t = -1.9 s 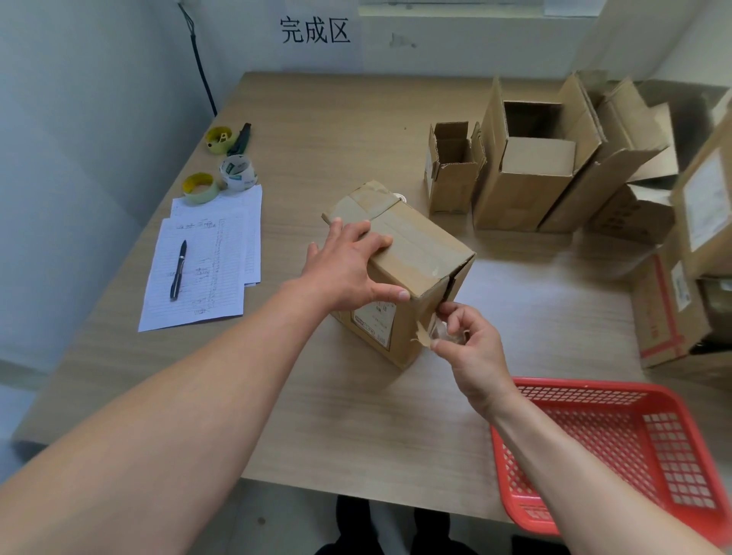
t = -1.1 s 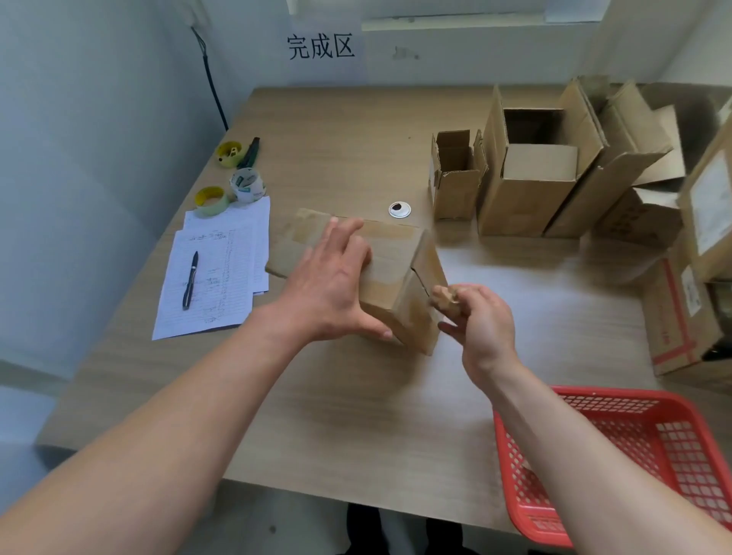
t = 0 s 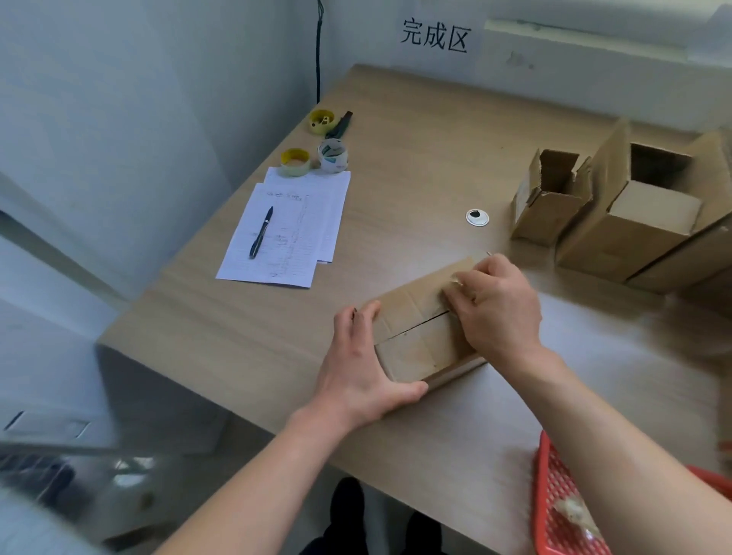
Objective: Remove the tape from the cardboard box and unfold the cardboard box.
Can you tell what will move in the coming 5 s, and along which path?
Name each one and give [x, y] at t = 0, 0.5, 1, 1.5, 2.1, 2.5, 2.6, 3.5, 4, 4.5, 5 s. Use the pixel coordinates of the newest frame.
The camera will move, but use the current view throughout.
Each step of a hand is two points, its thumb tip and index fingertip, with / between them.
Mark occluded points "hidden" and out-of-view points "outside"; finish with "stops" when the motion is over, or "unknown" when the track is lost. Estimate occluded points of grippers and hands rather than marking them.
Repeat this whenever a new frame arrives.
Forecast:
cardboard box with handshake print: [421, 328] [417, 332] [435, 330] [440, 330] [445, 333] [445, 332] [444, 332] [411, 340] [417, 340] [458, 348] [475, 348]
strip of packing tape: [460, 281] [452, 317] [487, 296] [497, 301] [515, 291] [509, 289] [507, 289] [486, 322] [489, 325] [590, 352] [589, 475]
left hand: [424, 389]/[379, 299] [408, 389]/[376, 314] [420, 381]/[405, 316] [421, 384]/[407, 319] [417, 391]/[404, 325] [412, 392]/[399, 327] [412, 392]/[397, 327] [413, 391]/[405, 317] [420, 391]/[413, 323] [453, 393]/[450, 328] [473, 398]/[468, 331]
right hand: [451, 286]/[456, 282] [458, 320]/[459, 314] [483, 298]/[482, 299] [473, 304]/[509, 294] [526, 271]/[520, 301] [527, 277]/[526, 301] [512, 282]/[520, 306] [511, 311]/[494, 336] [491, 320]/[476, 342] [602, 345]/[585, 366] [588, 469]/[600, 491]

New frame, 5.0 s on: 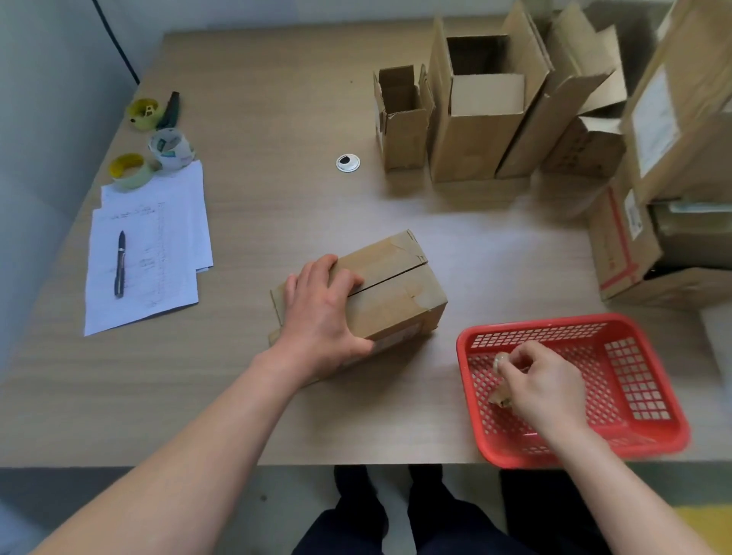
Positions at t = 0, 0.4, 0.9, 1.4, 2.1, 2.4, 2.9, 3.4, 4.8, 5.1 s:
cardboard box with handshake print: [364, 298] [365, 300] [364, 302] [361, 303] [339, 306] [310, 306] [300, 292] [317, 288] [310, 328] [315, 329]
red plastic basket: [574, 391] [574, 391] [564, 380] [543, 371] [470, 427] stops
strip of packing tape: [501, 364] [491, 380] [469, 348] [474, 326] hidden hidden hidden hidden hidden hidden
crumpled wad of tape: [502, 394] [495, 397] [468, 358] [470, 334] [474, 332] stops
left hand: [374, 346]/[356, 283] [374, 347]/[355, 282] [376, 348]/[357, 283] [374, 345]/[357, 281] [345, 322]/[298, 261] [267, 308]/[241, 319] [274, 347]/[233, 272] [281, 327]/[212, 259] [312, 334]/[288, 297] [316, 335]/[290, 298]
right hand: [500, 359]/[512, 374] [485, 379]/[497, 388] [471, 336]/[483, 338] [489, 328]/[489, 323] [410, 258]/[405, 249] [388, 264]/[369, 261] [365, 318]/[343, 260] [357, 266]/[378, 216] [320, 322]/[321, 292] [323, 322]/[324, 290]

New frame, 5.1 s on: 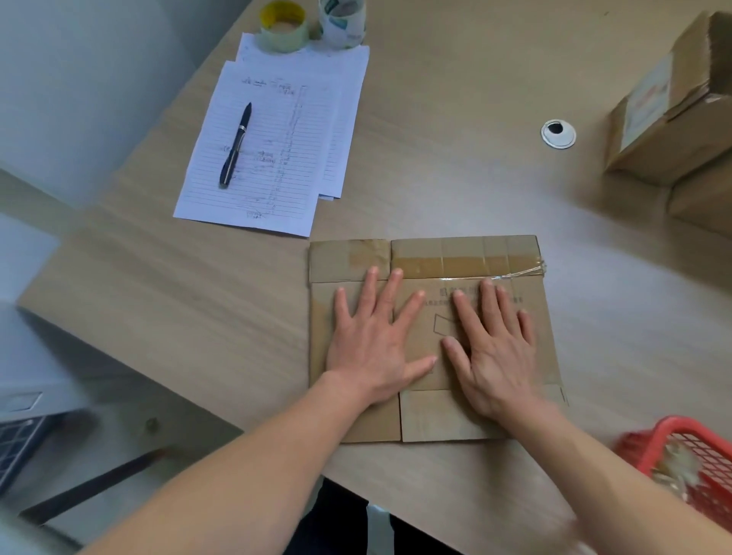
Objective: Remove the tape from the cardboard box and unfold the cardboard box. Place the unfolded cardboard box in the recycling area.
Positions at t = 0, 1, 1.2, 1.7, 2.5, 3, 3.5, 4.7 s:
cardboard box with handshake print: [432, 339] [413, 468] outside hidden hidden outside outside hidden
left hand: [435, 351]/[419, 286] [336, 421]/[272, 370] [250, 489]/[171, 441] outside unknown
right hand: [447, 336]/[460, 294] [475, 364]/[509, 338] [412, 395]/[464, 336] outside outside outside outside outside

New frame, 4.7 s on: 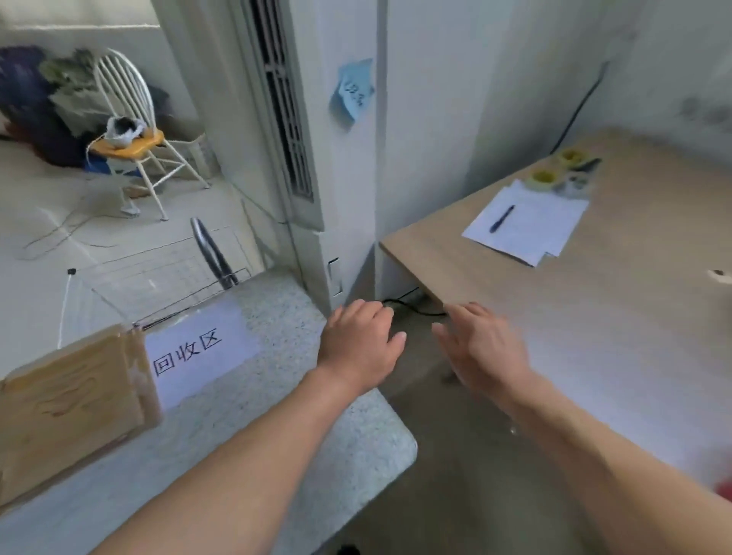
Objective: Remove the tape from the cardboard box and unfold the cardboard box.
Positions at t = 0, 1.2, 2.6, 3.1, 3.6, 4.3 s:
taped cardboard box with white label: hidden outside outside [727, 269] outside outside
left hand: [401, 331]/[383, 330] outside outside [708, 284]/[707, 262] [716, 293]/[712, 276] [715, 295]/[712, 280]
right hand: [438, 325]/[450, 322] outside outside outside outside outside

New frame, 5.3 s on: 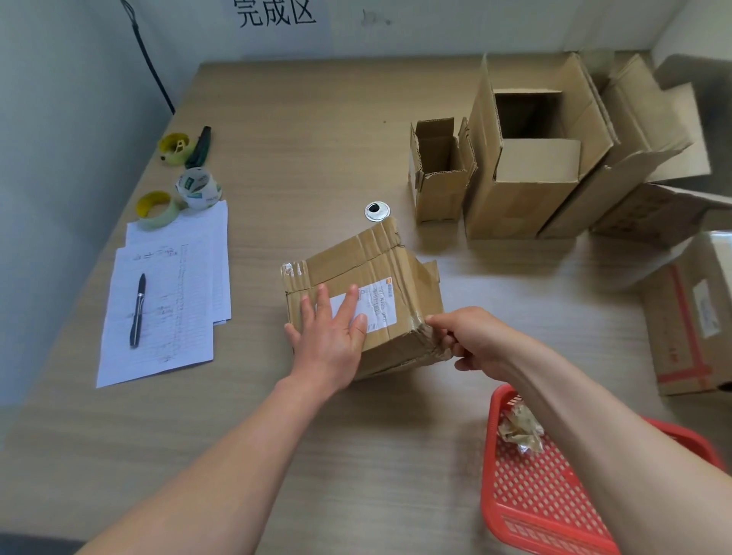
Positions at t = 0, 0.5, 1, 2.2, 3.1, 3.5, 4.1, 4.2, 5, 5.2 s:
taped cardboard box with white label: [361, 303] [372, 304] [387, 308] [375, 303] [301, 335] [302, 332] [304, 333] [303, 336] [289, 340] [288, 340]
strip of clear packing tape: [428, 330] [450, 347] [458, 347] [457, 341] [347, 301] [365, 294] [393, 302] [393, 306] [373, 345] [380, 344]
left hand: [358, 311]/[352, 283] [375, 313]/[366, 284] [401, 321]/[393, 290] [386, 313]/[373, 283] [336, 318]/[316, 317] [334, 304]/[321, 318] [339, 315]/[327, 331] [336, 319]/[324, 336] [314, 354]/[305, 367] [310, 357]/[303, 366]
right hand: [425, 321]/[435, 334] [467, 343]/[470, 326] [460, 341]/[465, 350] [466, 338]/[466, 341] [359, 275]/[352, 277] [361, 290]/[379, 267] [394, 294]/[398, 307] [398, 301]/[393, 306] [369, 302]/[377, 324] [387, 310]/[388, 331]

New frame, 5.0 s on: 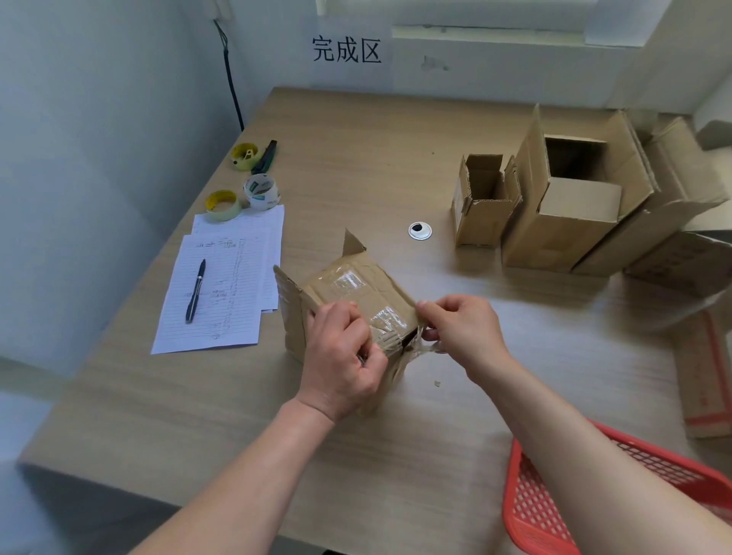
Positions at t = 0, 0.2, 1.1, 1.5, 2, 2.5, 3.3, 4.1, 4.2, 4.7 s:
taped cardboard box with white label: [349, 323] [347, 323] [345, 317] [352, 311] [373, 286] [364, 349] [371, 362] [367, 361] [365, 362] [377, 361]
strip of clear packing tape: [419, 340] [424, 341] [420, 329] [397, 379] [434, 310] [389, 336] [385, 327] [400, 298] [390, 304] [423, 297]
left hand: [369, 338]/[360, 348] [364, 340]/[358, 348] [366, 338]/[360, 340] [369, 320]/[364, 325] [362, 257]/[339, 280] [346, 379]/[309, 305] [360, 394]/[331, 325] stops
right hand: [419, 302]/[425, 322] [433, 312]/[433, 330] [427, 315]/[419, 322] [405, 393]/[418, 411] [410, 315]/[424, 286] [398, 325]/[395, 324] [395, 320]/[390, 314] [402, 277]/[406, 305] [383, 284]/[399, 309] [434, 267]/[428, 305]

